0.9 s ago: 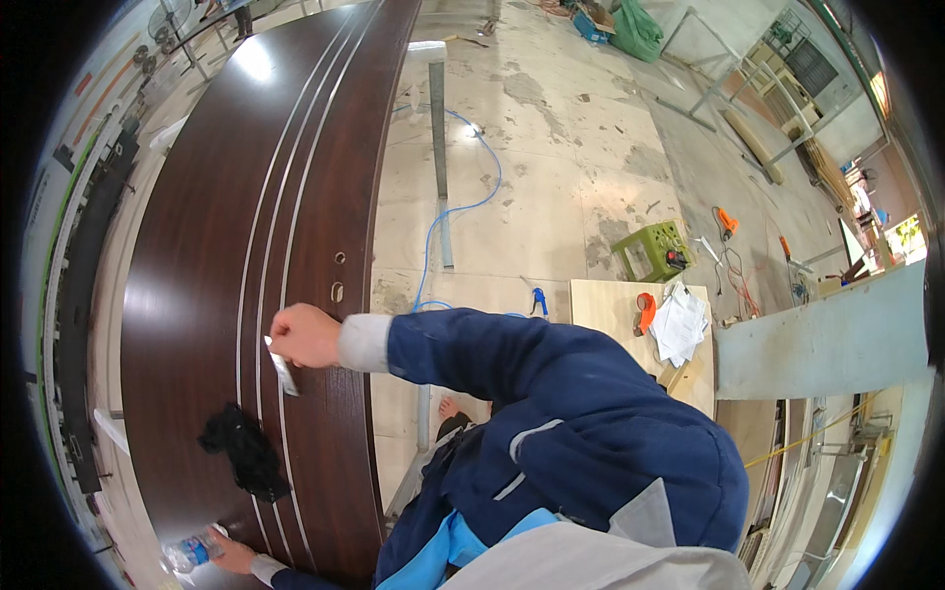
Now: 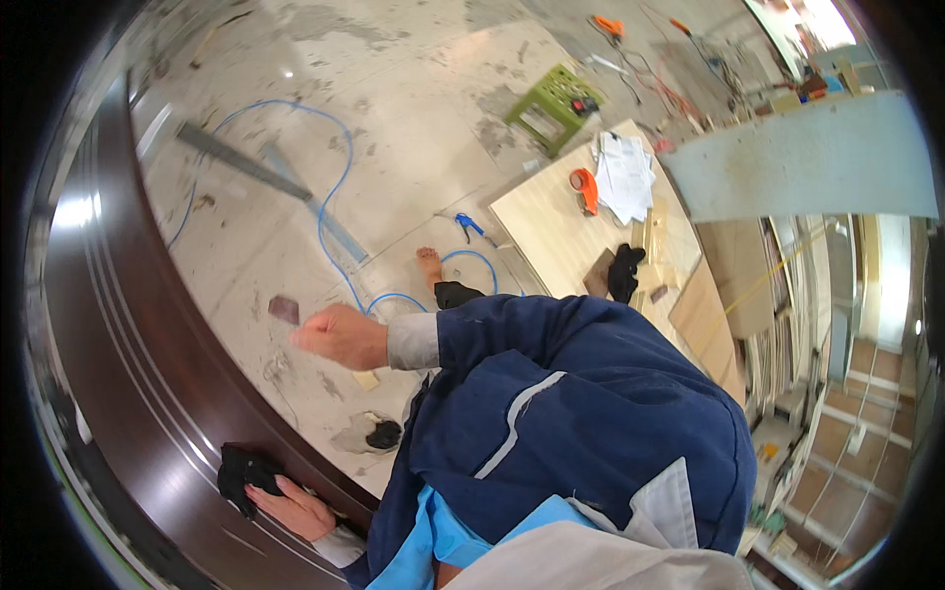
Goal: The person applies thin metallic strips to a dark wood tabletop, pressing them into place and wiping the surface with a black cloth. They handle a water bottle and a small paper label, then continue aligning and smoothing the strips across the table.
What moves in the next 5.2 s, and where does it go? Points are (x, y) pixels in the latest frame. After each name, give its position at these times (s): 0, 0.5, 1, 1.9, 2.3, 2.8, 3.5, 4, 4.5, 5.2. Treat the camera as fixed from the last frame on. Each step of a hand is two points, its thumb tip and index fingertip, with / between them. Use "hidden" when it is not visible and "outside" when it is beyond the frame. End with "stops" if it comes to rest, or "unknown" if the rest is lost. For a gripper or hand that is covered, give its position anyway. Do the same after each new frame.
black wiping cloth: (247, 475) (131, 367) hidden hidden hidden hidden hidden hidden hidden hidden
left hand: (278, 478)/(248, 485) (141, 367)/(137, 396) (252, 36)/(263, 41) outside outside outside unknown
right hand: (302, 340)/(328, 352) (359, 150)/(361, 168) (311, 21)/(311, 33) outside outside outside unknown

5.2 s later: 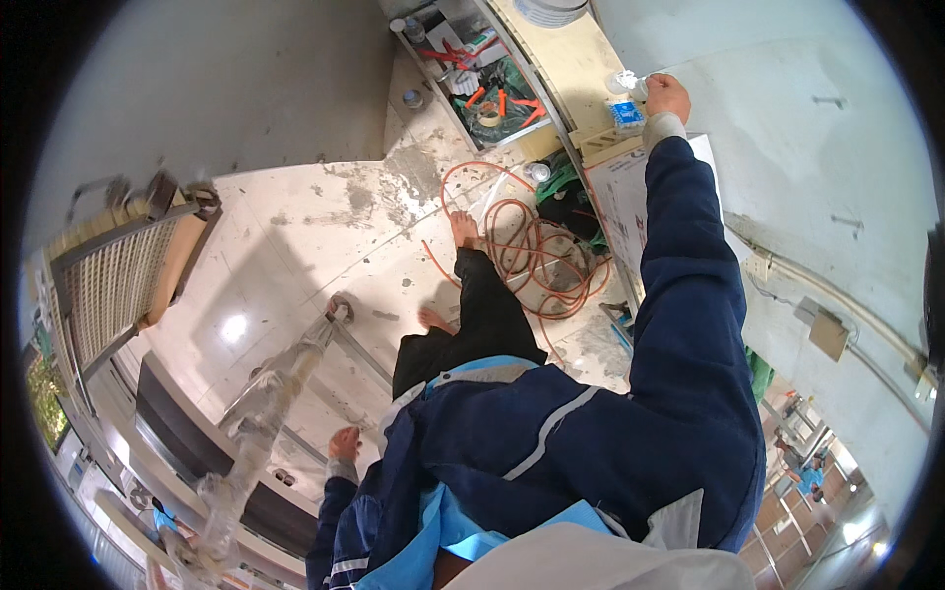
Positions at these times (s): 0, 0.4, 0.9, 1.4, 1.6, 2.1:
grey metal cabinet door: (244, 88) (244, 88) (244, 88) hidden hidden outside
left hand: (354, 425)/(355, 428) (333, 399)/(336, 402) (325, 323)/(323, 325) (233, 163)/(269, 133) (245, 158)/(291, 127) (188, 119)/(209, 111)
right hand: (650, 78)/(651, 77) (637, 79)/(637, 75) (663, 61)/(669, 73) (490, 143)/(502, 144) (425, 156)/(441, 156) (351, 131)/(373, 138)

